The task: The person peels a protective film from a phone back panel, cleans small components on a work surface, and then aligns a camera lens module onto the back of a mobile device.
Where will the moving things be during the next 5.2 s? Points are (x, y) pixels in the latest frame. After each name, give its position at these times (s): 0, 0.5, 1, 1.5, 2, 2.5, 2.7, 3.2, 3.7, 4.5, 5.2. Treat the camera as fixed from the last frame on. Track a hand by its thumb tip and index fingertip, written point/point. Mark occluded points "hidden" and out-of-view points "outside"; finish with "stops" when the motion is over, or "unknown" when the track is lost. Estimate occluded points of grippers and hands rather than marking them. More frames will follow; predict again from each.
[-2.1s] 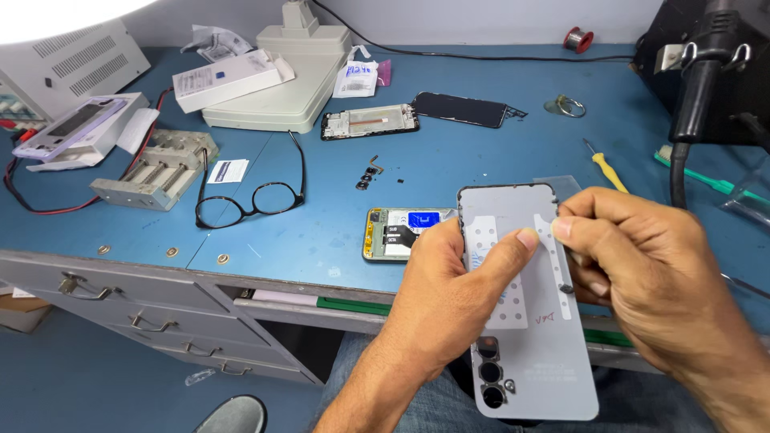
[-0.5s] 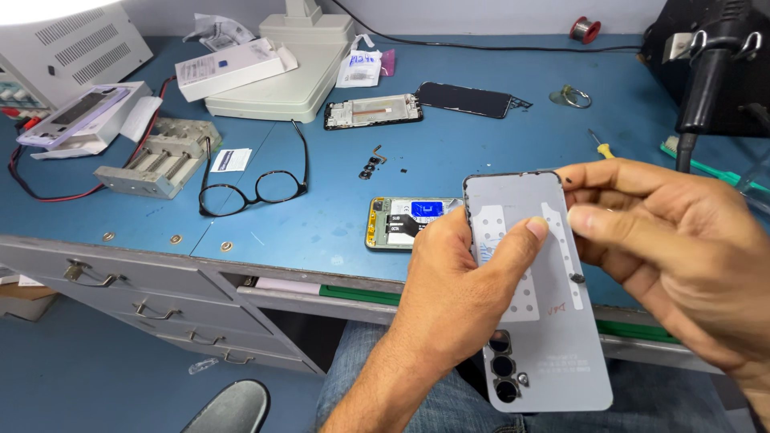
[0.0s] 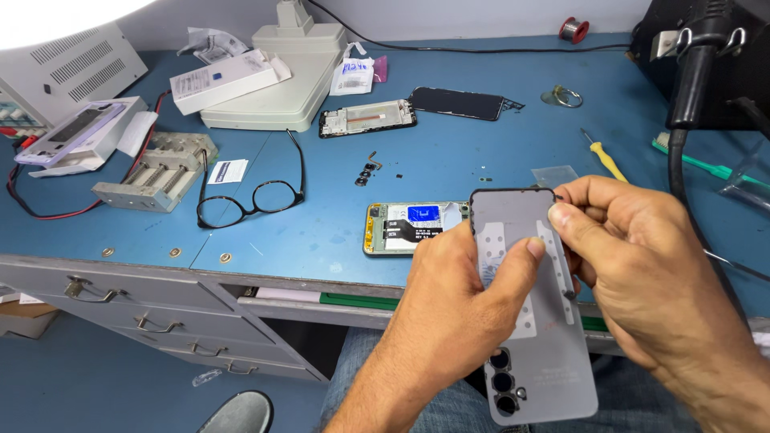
gray phone back panel: (531, 301) (532, 298) (523, 312) (503, 304) (476, 301) (460, 318) (452, 321) (451, 326) (447, 327) (454, 333) (458, 210)
left hand: (538, 243)/(536, 251) (539, 233)/(546, 233) (551, 219)/(554, 215) (540, 219)/(542, 224) (527, 224)/(500, 230) (519, 260)/(500, 252) (501, 262)/(480, 246) (513, 269)/(488, 250) (507, 272)/(471, 246) (523, 289)/(508, 291) (486, 279)/(449, 158)
right hand: (560, 211)/(545, 220) (595, 193)/(557, 191) (562, 187)/(550, 213) (557, 206)/(541, 212) (595, 176)/(559, 207) (556, 226)/(562, 255) (560, 227)/(561, 262) (543, 233)/(549, 265) (542, 238)/(542, 271) (534, 230)/(535, 279) (573, 210)/(553, 222)

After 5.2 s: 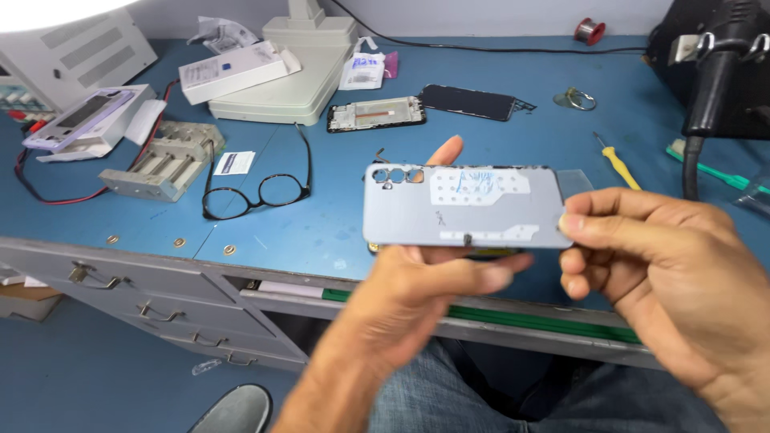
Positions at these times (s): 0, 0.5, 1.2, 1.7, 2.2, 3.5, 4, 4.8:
gray phone back panel: (466, 207) (468, 232) (462, 228) (457, 225) (460, 230) (451, 230) (472, 250) (480, 258)
left hand: (493, 277)/(459, 154) (519, 257)/(492, 186) (514, 251)/(487, 179) (514, 244)/(483, 173) (514, 252)/(487, 179) (498, 231)/(484, 179) (524, 255)/(505, 198) (531, 263)/(510, 213)
right hand: (582, 211)/(561, 222) (576, 214)/(566, 251) (569, 199)/(551, 225) (566, 203)/(551, 225) (566, 206)/(550, 234) (550, 225)/(538, 187) (543, 178)/(529, 188) (566, 211)/(569, 252)

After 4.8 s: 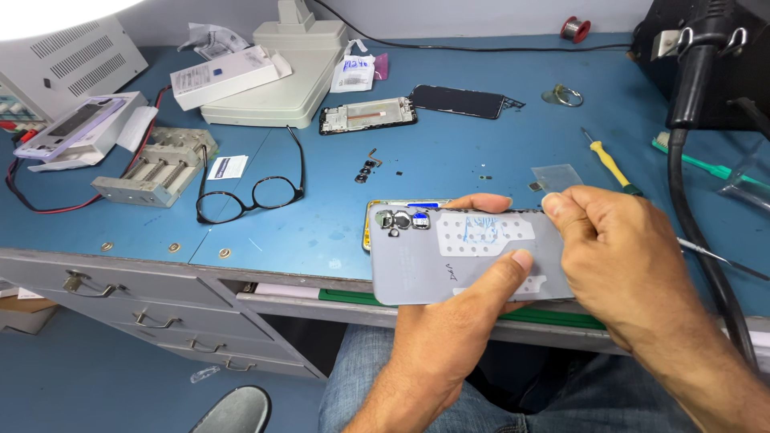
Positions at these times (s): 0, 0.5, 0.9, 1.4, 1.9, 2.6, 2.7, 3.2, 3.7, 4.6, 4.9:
gray phone back panel: (475, 255) (455, 254) (470, 253) (457, 247) (434, 218) (440, 188) (442, 191) (443, 196) (448, 199) (455, 203) (456, 205)
left hand: (524, 257)/(503, 209) (498, 255)/(475, 208) (513, 258)/(495, 208) (501, 254)/(488, 208) (462, 248)/(480, 218) (497, 208)/(493, 208) (499, 209)/(492, 207) (486, 210)/(490, 206) (493, 217)/(497, 212) (497, 225)/(501, 218) (500, 224)/(503, 215)
right hand: (559, 206)/(563, 247) (542, 216)/(531, 212) (550, 200)/(560, 247) (532, 213)/(527, 226) (520, 252)/(518, 258) (529, 237)/(522, 249) (531, 236)/(523, 254) (548, 222)/(530, 259) (531, 226)/(532, 266) (540, 236)/(525, 257) (525, 227)/(522, 265)

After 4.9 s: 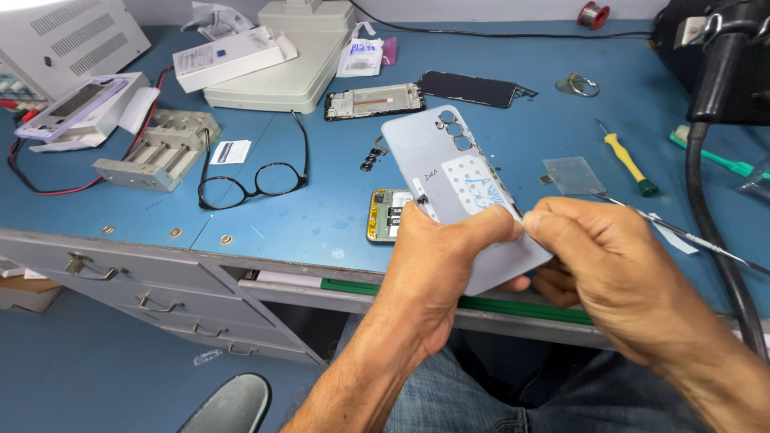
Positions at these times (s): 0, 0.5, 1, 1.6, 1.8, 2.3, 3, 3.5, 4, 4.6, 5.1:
gray phone back panel: (466, 198) (466, 203) (468, 205) (480, 209) (492, 223) (494, 218) (509, 236) (505, 223) (512, 220) stops
left hand: (513, 219)/(516, 210) (515, 220)/(516, 212) (519, 225)/(520, 213) (538, 231)/(539, 218) (548, 246)/(545, 222) (545, 252)/(549, 239) (564, 265)/(565, 235) (561, 263)/(561, 235) (562, 265)/(570, 237) stops
right hand: (536, 222)/(532, 261) (539, 216)/(530, 258) (548, 220)/(535, 249) (553, 217)/(539, 247) (559, 209)/(540, 248) (557, 227)/(538, 261) (565, 221)/(537, 253) (561, 219)/(546, 242) (576, 215)/(553, 240) (572, 219)/(555, 242) (574, 218)/(556, 235)

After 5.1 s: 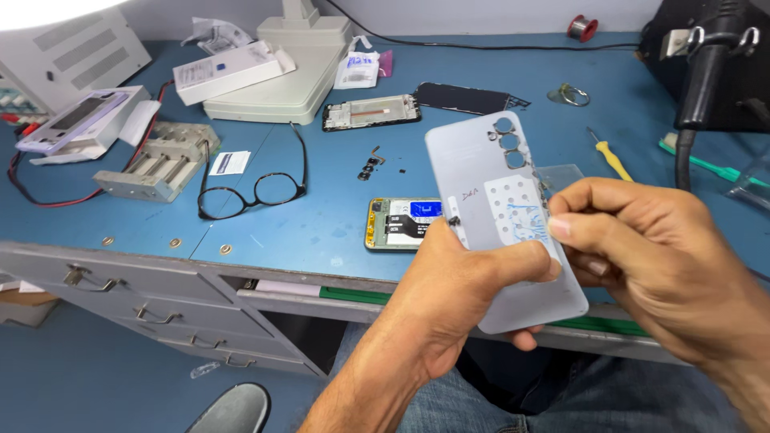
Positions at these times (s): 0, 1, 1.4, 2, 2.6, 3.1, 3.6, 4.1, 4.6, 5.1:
gray phone back panel: (505, 221) (511, 231) (526, 247) (498, 248) (506, 259) (499, 256) (509, 270) (523, 278) (525, 282) (515, 276)
left hand: (552, 260)/(558, 237) (557, 269)/(563, 244) (574, 282)/(575, 253) (522, 220)/(523, 218) (527, 225)/(534, 221) (514, 221)/(520, 215) (528, 235)/(536, 224) (542, 237)/(551, 227) (547, 249)/(554, 229) (541, 247)/(543, 238)
right hand: (566, 219)/(550, 236) (580, 190)/(547, 225) (574, 195)/(556, 232) (546, 218)/(544, 249) (554, 220)/(539, 243) (555, 214)/(536, 239) (550, 195)/(539, 242) (561, 187)/(561, 244) (568, 211)/(555, 236) (609, 180)/(579, 195)

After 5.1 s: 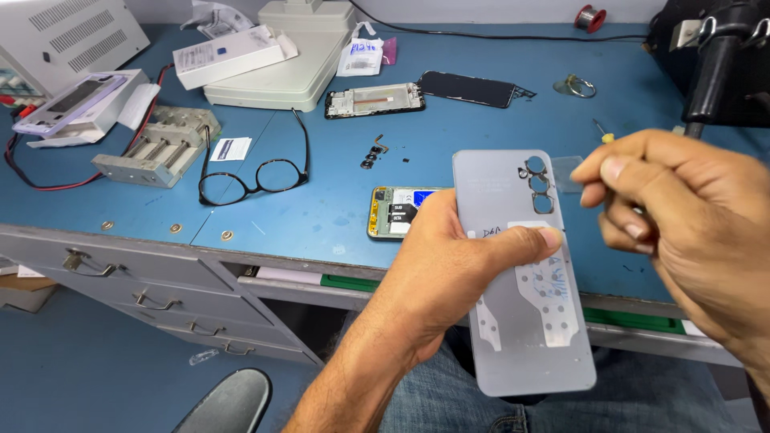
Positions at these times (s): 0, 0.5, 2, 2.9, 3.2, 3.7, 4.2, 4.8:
gray phone back panel: (522, 269) (519, 247) (505, 261) (515, 279) (519, 272) (515, 266) (515, 262) (509, 275)
left hand: (550, 240)/(551, 231) (543, 223)/(538, 222) (530, 228)/(533, 218) (537, 237)/(535, 228) (542, 231)/(542, 227) (526, 245)/(522, 243) (523, 259)/(523, 253) (519, 270)/(517, 260)
right hand: (620, 172)/(588, 187) (564, 207)/(560, 183) (553, 212)/(550, 202) (535, 226)/(532, 218) (544, 223)/(543, 208) (557, 227)/(552, 211) (552, 235)/(547, 242) (707, 143)/(686, 156)

